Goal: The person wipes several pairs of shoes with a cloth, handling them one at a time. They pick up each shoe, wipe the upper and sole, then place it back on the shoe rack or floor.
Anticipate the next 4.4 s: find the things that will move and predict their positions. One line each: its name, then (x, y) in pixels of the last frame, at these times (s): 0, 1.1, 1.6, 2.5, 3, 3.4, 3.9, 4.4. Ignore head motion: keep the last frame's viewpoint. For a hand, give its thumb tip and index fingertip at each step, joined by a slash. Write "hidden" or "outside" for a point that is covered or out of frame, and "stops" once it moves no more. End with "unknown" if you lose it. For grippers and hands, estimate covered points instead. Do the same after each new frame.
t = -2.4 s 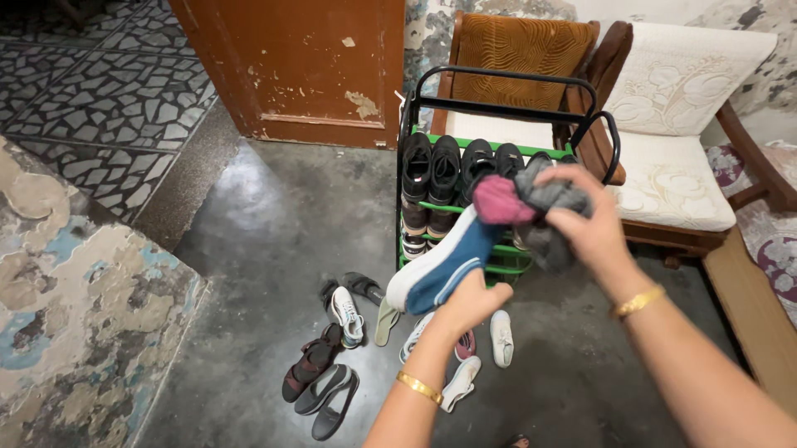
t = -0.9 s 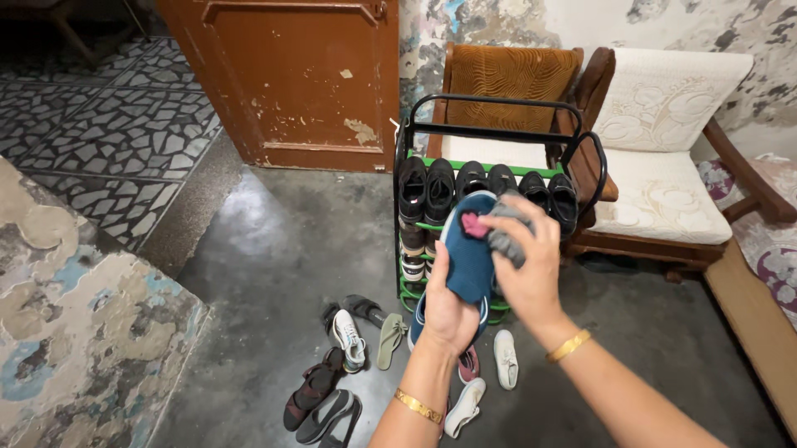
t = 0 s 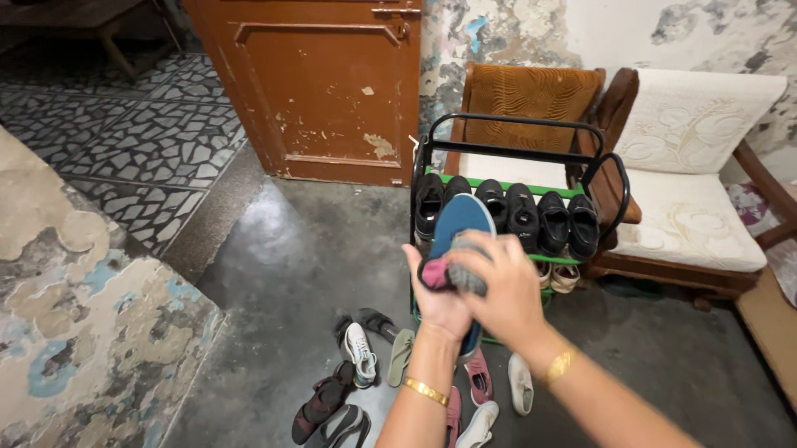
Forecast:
blue slip-on sneaker with white sole: (458, 236) (466, 191) (494, 296) (440, 295) (451, 294) (449, 242) (468, 258) (441, 310)
gray and pink cloth: (456, 271) (516, 275) (491, 242) (498, 268) (529, 243) (481, 276) (493, 326) (498, 273)
left hand: (403, 244)/(457, 227) (493, 209)/(463, 205) (476, 251)/(480, 262) (472, 231)/(481, 243) (484, 240)/(495, 249) (451, 236)/(465, 243) (444, 234)/(467, 230) (450, 229)/(490, 239)
right hand: (467, 286)/(453, 260) (521, 236)/(505, 243) (482, 228)/(475, 234) (502, 270)/(503, 237) (500, 221)/(493, 223) (489, 280)/(489, 254) (493, 346)/(487, 323) (518, 280)/(512, 243)

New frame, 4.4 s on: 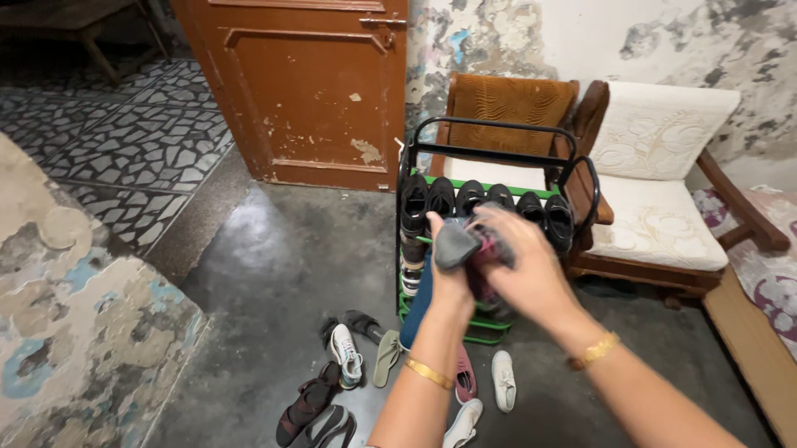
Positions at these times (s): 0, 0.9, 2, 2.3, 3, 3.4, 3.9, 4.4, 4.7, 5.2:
blue slip-on sneaker with white sole: (423, 292) (446, 285) (487, 225) (478, 221) (445, 269) (434, 260) (450, 265) (463, 274) (435, 266) (424, 260)
gray and pink cloth: (473, 251) (539, 248) (543, 248) (563, 195) (488, 202) (474, 231) (490, 201) (498, 207) (479, 224) (444, 274)
left hand: (431, 216)/(468, 226) (518, 247)/(522, 256) (443, 210)/(479, 209) (442, 204)/(493, 193) (464, 226)/(494, 210) (436, 215)/(477, 203) (477, 224)/(502, 211) (512, 249)/(530, 242) (507, 277)/(510, 275) (499, 287)/(487, 266)
right hand: (492, 257)/(486, 223) (518, 241)/(501, 236) (547, 222)/(540, 210) (560, 169)/(576, 139) (503, 209)/(505, 179) (479, 243)/(478, 214) (507, 214)/(506, 182) (515, 226)/(509, 185) (496, 231)/(487, 202) (478, 278)/(447, 250)

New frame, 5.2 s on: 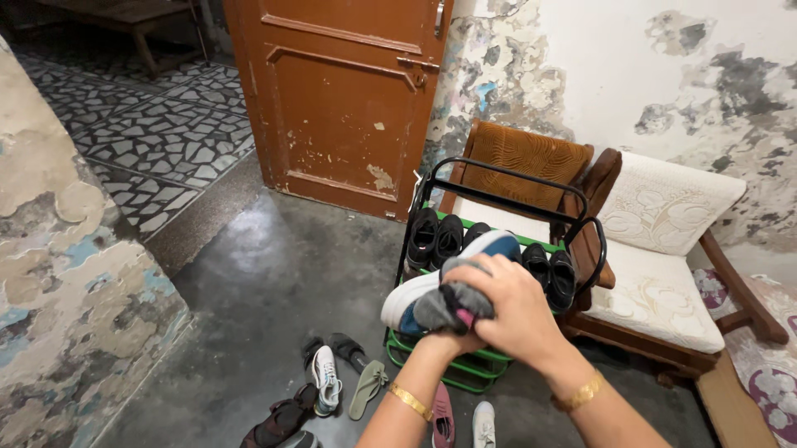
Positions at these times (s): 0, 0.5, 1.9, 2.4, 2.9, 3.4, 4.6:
blue slip-on sneaker with white sole: (430, 289) (435, 300) (454, 293) (472, 246) (464, 280) (476, 283) (468, 364)
gray and pink cloth: (453, 304) (468, 282) (506, 250) (487, 290) (493, 260) (508, 236) (498, 425)
left hand: (501, 327)/(491, 305) (507, 330)/(501, 298) (528, 328)/(513, 286) (432, 237)/(489, 241) (440, 251)/(496, 245) (445, 259)/(496, 254) (472, 359)/(468, 354)
right hand: (485, 314)/(460, 281) (491, 301)/(472, 266) (525, 259)/(511, 227) (502, 305)/(484, 266) (504, 289)/(489, 248) (518, 250)/(506, 223) (500, 404)/(498, 395)

